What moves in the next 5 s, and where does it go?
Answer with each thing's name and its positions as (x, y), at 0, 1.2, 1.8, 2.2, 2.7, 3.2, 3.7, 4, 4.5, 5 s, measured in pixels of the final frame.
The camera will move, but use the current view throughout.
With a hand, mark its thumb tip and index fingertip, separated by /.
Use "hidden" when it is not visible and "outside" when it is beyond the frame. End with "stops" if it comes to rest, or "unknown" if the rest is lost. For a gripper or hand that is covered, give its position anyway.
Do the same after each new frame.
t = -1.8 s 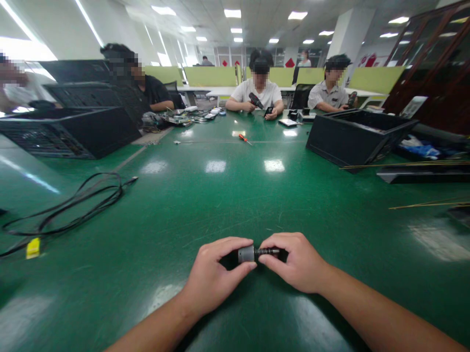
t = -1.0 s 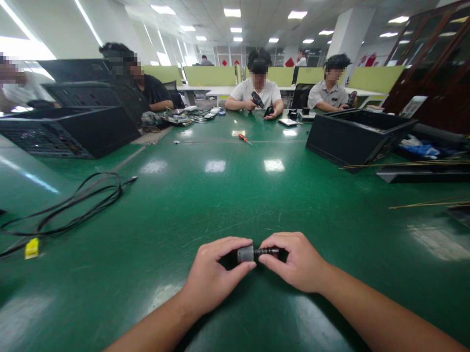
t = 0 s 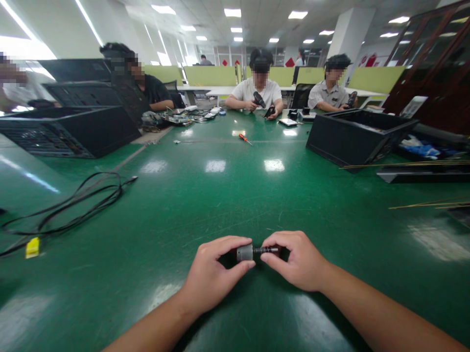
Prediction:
small dark coil spring: (267, 250) (269, 248) (270, 248) (269, 248) (270, 246) (271, 245) (273, 244) (273, 244) (275, 242) (277, 241)
left hand: (251, 260)/(253, 245) (250, 260)/(252, 244) (250, 260)/(251, 243) (249, 259)/(250, 243) (248, 259)/(250, 242) (247, 258)/(249, 241) (246, 257)/(248, 240) stops
right hand: (264, 257)/(263, 257) (265, 256)/(264, 257) (265, 256)/(265, 257) (266, 255)/(265, 256) (266, 254)/(265, 255) (266, 253)/(265, 253) (267, 251)/(265, 251) (268, 251)/(267, 252) (268, 250)/(267, 251) (270, 247)/(269, 248)

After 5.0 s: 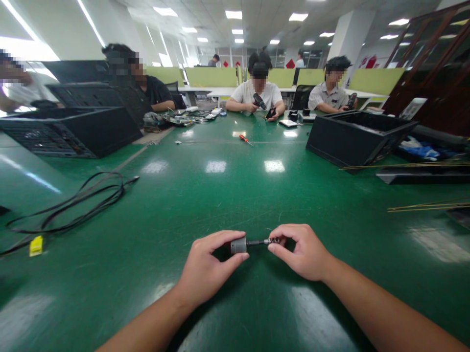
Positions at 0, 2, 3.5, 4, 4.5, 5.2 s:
small dark coil spring: (277, 241) (271, 274) hidden hidden hidden hidden
gray metal cylinder with shaft: hidden hidden hidden hidden (158, 261) (251, 250)
small dark coil spring: hidden hidden hidden hidden (151, 254) (267, 250)
left hand: (246, 252)/(246, 237) (201, 314)/(220, 288) unknown
right hand: (270, 247)/(269, 247) (273, 295)/(263, 278) (271, 300)/(258, 281) (268, 299)/(255, 282) (258, 273)/(250, 255) (266, 261)/(260, 247)

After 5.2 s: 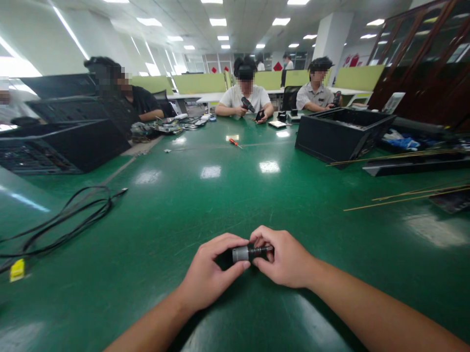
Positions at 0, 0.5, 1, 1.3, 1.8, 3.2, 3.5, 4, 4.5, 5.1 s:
right hand: (258, 263)/(251, 250) (255, 260)/(251, 257) (255, 260)/(254, 260) (256, 262)/(256, 262) stops

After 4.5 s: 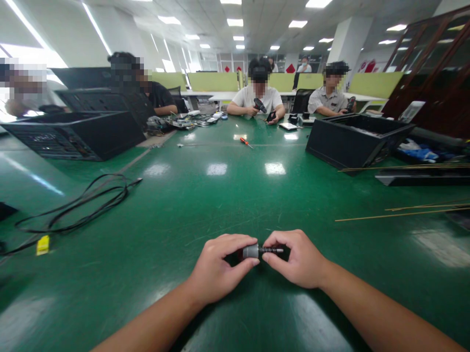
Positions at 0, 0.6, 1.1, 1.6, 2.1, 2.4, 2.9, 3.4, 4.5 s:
gray metal cylinder with shaft: (252, 252) (251, 251) (251, 250) (249, 250) (249, 249) (248, 248) (248, 248) (247, 247) (245, 244)
small dark coil spring: (269, 250) (268, 249) (268, 248) (268, 248) (268, 247) (269, 246) (271, 245) (272, 244) (276, 241)
left hand: (256, 259)/(258, 245) (255, 259)/(258, 245) (254, 257)/(257, 244) (253, 256)/(257, 242) (253, 256)/(256, 243) (252, 255)/(254, 242) (252, 254)/(254, 241) (251, 255)/(254, 241) (249, 253)/(252, 238)
right hand: (267, 258)/(265, 257) (266, 256)/(266, 257) (266, 256)/(266, 257) (267, 255)/(267, 255) (267, 254)/(267, 255) (267, 253)/(267, 254) (268, 252)/(268, 254) (268, 252)/(268, 253) (270, 248)/(269, 250)

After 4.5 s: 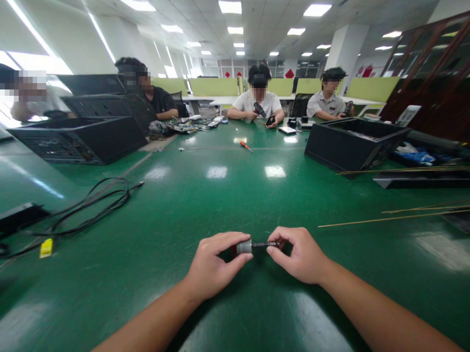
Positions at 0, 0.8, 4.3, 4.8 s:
right hand: (270, 250)/(269, 252) (272, 248)/(272, 250) (276, 318)/(251, 284) (270, 307)/(251, 283)

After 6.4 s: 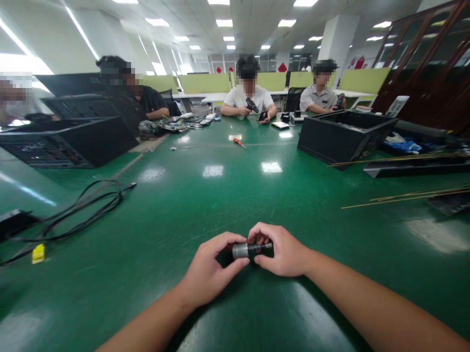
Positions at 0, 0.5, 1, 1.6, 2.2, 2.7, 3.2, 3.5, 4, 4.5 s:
right hand: (258, 260)/(250, 245) (250, 252)/(251, 250) (250, 245)/(255, 257) (251, 254)/(252, 251) (252, 254)/(254, 253) stops

